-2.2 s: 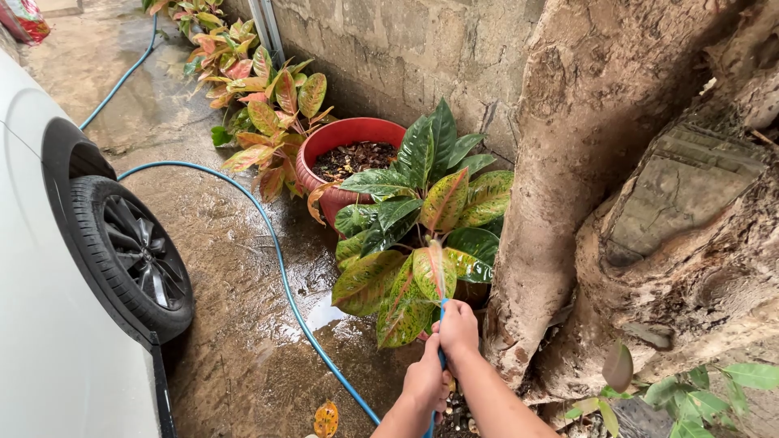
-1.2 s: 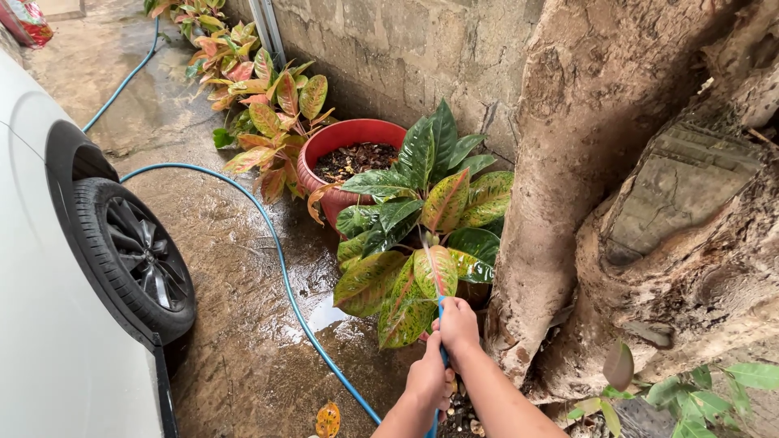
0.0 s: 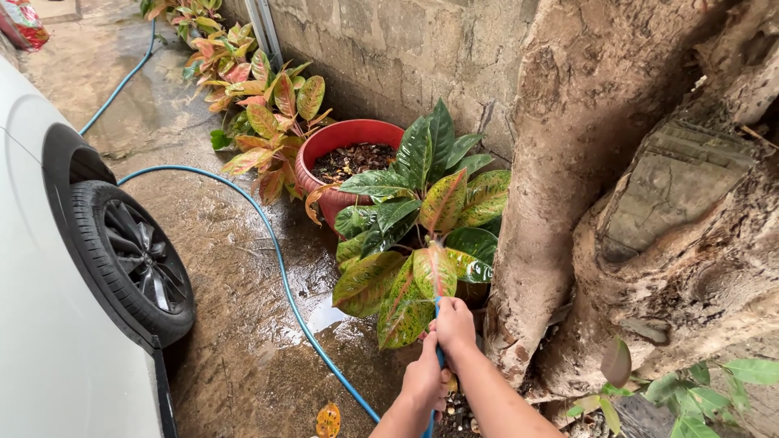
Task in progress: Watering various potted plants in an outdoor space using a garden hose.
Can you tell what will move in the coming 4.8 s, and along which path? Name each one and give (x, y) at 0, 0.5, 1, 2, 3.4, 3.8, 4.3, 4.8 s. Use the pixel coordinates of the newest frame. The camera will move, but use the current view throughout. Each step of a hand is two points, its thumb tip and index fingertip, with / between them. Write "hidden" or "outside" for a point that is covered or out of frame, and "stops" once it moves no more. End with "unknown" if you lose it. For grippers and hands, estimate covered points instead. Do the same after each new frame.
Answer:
blue garden hose: (439, 353) (440, 351) (440, 353) (438, 352) (426, 381) (424, 384) (430, 386) (436, 386)
left hand: (430, 331)/(435, 375) (430, 332)/(436, 374) (430, 331)/(437, 375) (430, 327)/(433, 372) (427, 352)/(423, 395) (425, 355)/(421, 397) (431, 357)/(425, 399) (434, 360)/(433, 404)
right hand: (442, 299)/(436, 301) (447, 298)/(440, 301) (444, 298)/(439, 300) (449, 294)/(452, 297) (447, 319)/(446, 323) stops

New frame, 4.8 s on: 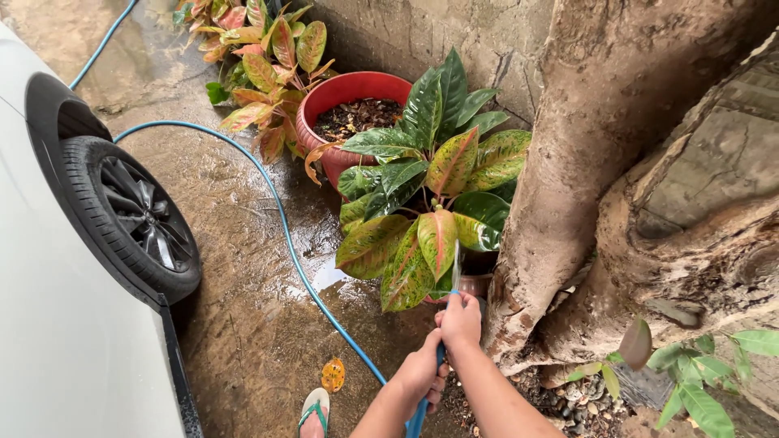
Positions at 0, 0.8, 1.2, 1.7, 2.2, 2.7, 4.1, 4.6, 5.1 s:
blue garden hose: (439, 353) (442, 352) (443, 350) (442, 346) (450, 329) (471, 332) (460, 311) stops
left hand: (438, 328)/(437, 371) (438, 328)/(438, 371) (439, 330)/(438, 370) (436, 328)/(442, 370) (443, 324)/(454, 368) (466, 318)/(473, 362) (453, 288)/(460, 332) (447, 289)/(462, 333) (442, 294)/(462, 337)
right hand: (454, 291)/(454, 294) (452, 294)/(453, 296) (452, 293)/(450, 296) (446, 290)/(445, 291) (453, 285)/(451, 282) (473, 274)/(471, 271) (460, 246)/(460, 247) (458, 245)/(455, 247) (450, 252)/(447, 254)

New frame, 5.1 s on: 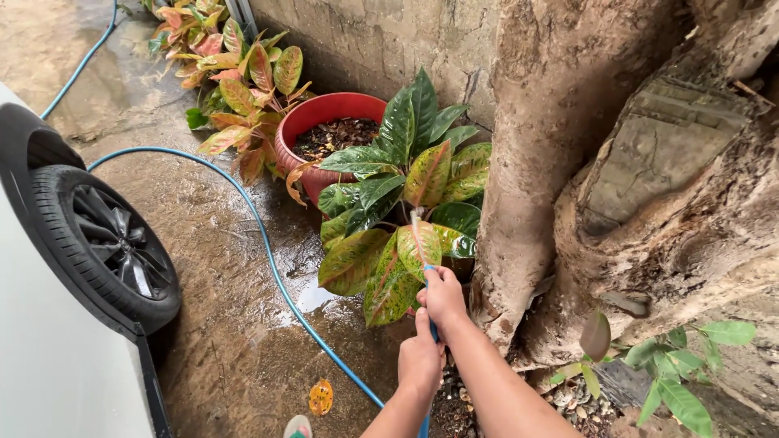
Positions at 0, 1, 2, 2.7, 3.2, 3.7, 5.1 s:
right hand: (427, 267)/(425, 269) (425, 268)/(423, 272) (421, 269)/(422, 271) (418, 275)/(417, 277) (421, 275)/(420, 281) (428, 273)/(429, 277) (448, 293)/(437, 305)

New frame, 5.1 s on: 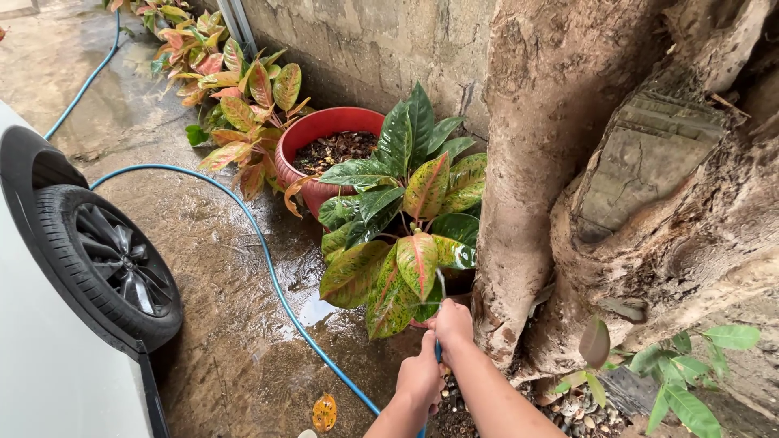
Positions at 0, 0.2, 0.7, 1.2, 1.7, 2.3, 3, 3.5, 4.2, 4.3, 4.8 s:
left hand: (430, 327)/(438, 372) (430, 329)/(439, 373) (430, 331)/(436, 374) (429, 330)/(435, 373) (429, 329)/(435, 372) (430, 331)/(435, 374) (425, 332)/(431, 373) (420, 340)/(431, 381) (428, 345)/(436, 387) stops

